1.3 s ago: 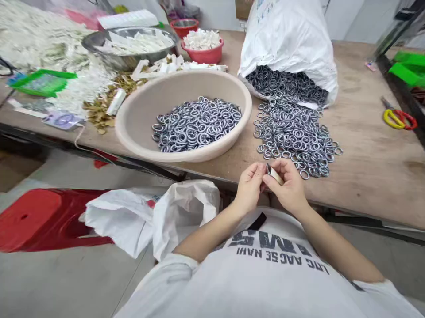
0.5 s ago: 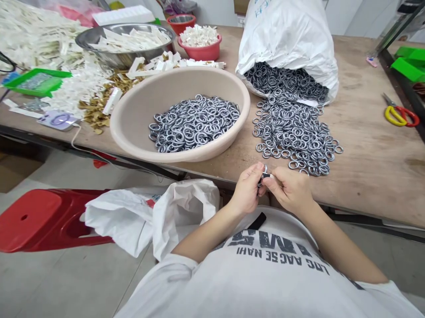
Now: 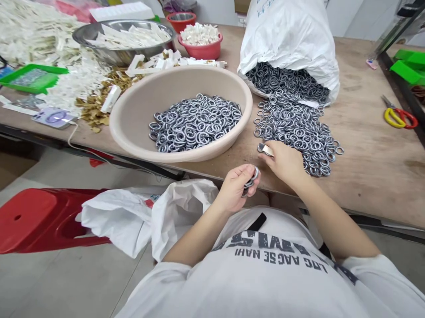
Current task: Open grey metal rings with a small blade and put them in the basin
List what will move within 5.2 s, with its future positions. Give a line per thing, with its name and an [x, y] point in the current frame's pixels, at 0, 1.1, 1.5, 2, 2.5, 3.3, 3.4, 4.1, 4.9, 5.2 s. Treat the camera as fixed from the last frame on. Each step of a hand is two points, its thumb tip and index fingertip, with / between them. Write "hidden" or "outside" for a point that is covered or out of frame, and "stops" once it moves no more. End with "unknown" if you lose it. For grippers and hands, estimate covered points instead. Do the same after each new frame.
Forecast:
small blade with white handle: [267, 150] [285, 164] [273, 179] [271, 155] [278, 167] [286, 172] [277, 178] [284, 159] [285, 169] [285, 170]
handful of grey metal rings: [252, 178] [272, 182] [265, 178] [257, 179] [257, 177] [266, 178] [266, 178] [257, 179] [260, 171] [263, 172]
left hand: [256, 167]/[258, 178] [274, 172]/[274, 184] [267, 164]/[266, 178] [259, 168]/[265, 175] [259, 161]/[262, 167] [271, 165]/[271, 175] [271, 164]/[271, 174] [261, 169]/[261, 176] [272, 165]/[270, 170] [275, 168]/[274, 171]
right hand: [262, 154]/[268, 149] [277, 165]/[276, 171] [270, 184]/[277, 191] [266, 159]/[273, 154] [266, 166]/[269, 168] [274, 177]/[276, 174] [272, 184]/[280, 186] [276, 159]/[279, 163] [276, 166]/[275, 168] [277, 169]/[277, 169]

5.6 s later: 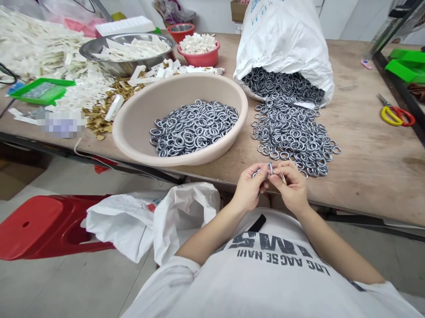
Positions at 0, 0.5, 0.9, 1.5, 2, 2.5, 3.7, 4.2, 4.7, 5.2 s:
small blade with white handle: [283, 178] [286, 176] [289, 174] [272, 183] [277, 174] [238, 91] hidden [336, 132] [305, 171] [314, 177]
handful of grey metal rings: [263, 171] [265, 173] [261, 172] [259, 173] [250, 170] hidden hidden hidden hidden hidden
left hand: [269, 165]/[273, 168] [273, 168]/[274, 174] [268, 168]/[270, 171] [266, 172]/[270, 175] [260, 165]/[261, 168] [185, 85]/[185, 89] outside [335, 192]/[323, 187] [303, 171]/[298, 174] [295, 168]/[292, 184]
right hand: [271, 177]/[271, 176] [272, 177]/[272, 168] [275, 176]/[276, 175] [264, 188]/[280, 193] [263, 169]/[264, 162] [220, 88]/[227, 94] unknown

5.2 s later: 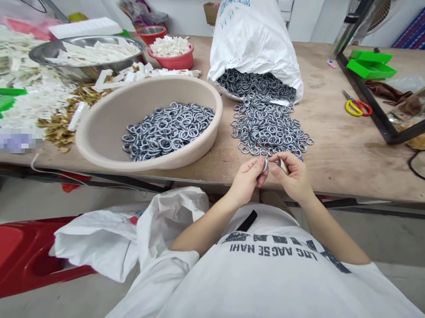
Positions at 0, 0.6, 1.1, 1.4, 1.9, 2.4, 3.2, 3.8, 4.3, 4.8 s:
small blade with white handle: [283, 165] [269, 171] [284, 166] [285, 164] [278, 165] [274, 165] [279, 160] [274, 163] [272, 170] [268, 169]
handful of grey metal rings: [265, 165] [265, 165] [254, 168] [270, 169] [264, 169] [261, 172] [253, 173] [263, 166] [261, 170] [262, 172]
left hand: [265, 159]/[266, 174] [264, 158]/[262, 174] [255, 161]/[259, 162] [266, 164]/[269, 169] [263, 161]/[263, 169] [260, 162]/[261, 180] [254, 163]/[259, 177] [264, 163]/[271, 162] [261, 161]/[257, 171] [265, 167]/[259, 174]
right hand: [269, 166]/[270, 160] [267, 174]/[272, 182] [280, 168]/[283, 167] [274, 162]/[275, 171] [267, 165]/[263, 166] [268, 168]/[269, 173] [272, 161]/[277, 161] [264, 164]/[263, 162] [267, 172]/[267, 168] [269, 168]/[273, 177]

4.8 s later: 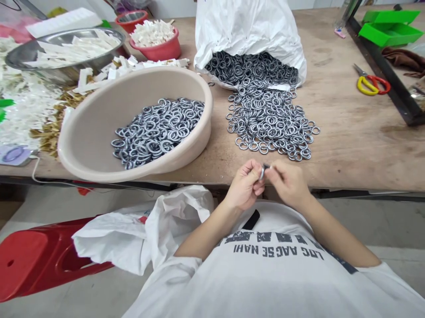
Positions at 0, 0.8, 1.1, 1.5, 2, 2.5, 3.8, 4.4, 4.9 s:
small blade with white handle: [269, 168] [269, 166] [264, 173] [258, 175] [263, 148] [266, 165] [266, 149] [264, 163] [255, 175]
handful of grey metal rings: [262, 173] [250, 168] [249, 174] [251, 173] [243, 174] [247, 169] [236, 169] [247, 175] [247, 176]
left hand: [264, 168]/[259, 175] [255, 163]/[255, 169] [250, 161]/[252, 174] [251, 162]/[252, 173] [246, 168]/[249, 170] [252, 164]/[254, 167] [240, 160]/[241, 166] [245, 163]/[250, 171] [248, 166]/[252, 174]
right hand: [269, 168]/[275, 177] [252, 171]/[263, 174] [253, 175]/[266, 179] [250, 182]/[266, 184] [261, 152]/[266, 147] [255, 165]/[258, 171] [259, 152]/[261, 155] [253, 167]/[259, 168] [251, 177]/[262, 183]

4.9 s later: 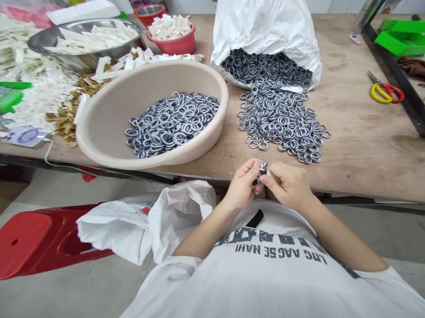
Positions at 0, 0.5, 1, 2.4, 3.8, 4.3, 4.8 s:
small blade with white handle: [266, 172] [264, 147] [279, 155] [271, 148] [262, 148] [269, 153] [274, 163]
handful of grey metal rings: [260, 172] [236, 171] [261, 169] [239, 166] [249, 181] [242, 166] [254, 168]
left hand: [262, 163]/[263, 172] [239, 158]/[236, 166] [264, 154]/[263, 159] [235, 151]/[246, 154] [255, 172]/[253, 182] [245, 155]/[247, 162] [264, 162]/[262, 163]
right hand: [264, 174]/[272, 181] [263, 150]/[266, 147] [268, 156]/[271, 163] [262, 150]/[264, 156] [258, 152]/[265, 155] [259, 155]/[256, 161] [262, 166]/[268, 170]

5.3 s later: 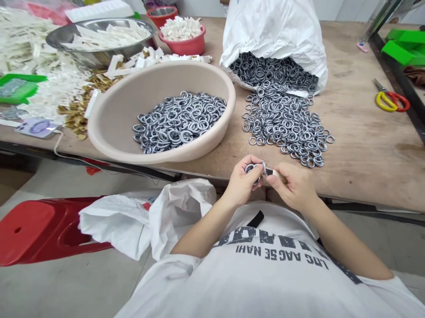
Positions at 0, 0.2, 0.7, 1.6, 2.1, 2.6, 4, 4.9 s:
small blade with white handle: [273, 173] [271, 174] [263, 172] [277, 146] [285, 166] [284, 171] [279, 178] [268, 166]
handful of grey metal rings: [256, 171] [257, 171] [249, 169] [243, 166] [262, 169] [265, 172] [262, 175] [248, 177]
left hand: [266, 165]/[261, 166] [269, 167]/[263, 168] [260, 170]/[255, 169] [249, 148]/[248, 156] [268, 160]/[270, 164] [277, 168]/[275, 177] [274, 172]/[271, 181] [261, 176]/[261, 184]
right hand: [268, 175]/[276, 181] [267, 179]/[277, 185] [258, 179]/[268, 184] [267, 143]/[269, 153] [274, 167]/[275, 166] [284, 174]/[288, 183] [276, 184]/[289, 191] [256, 173]/[260, 172]

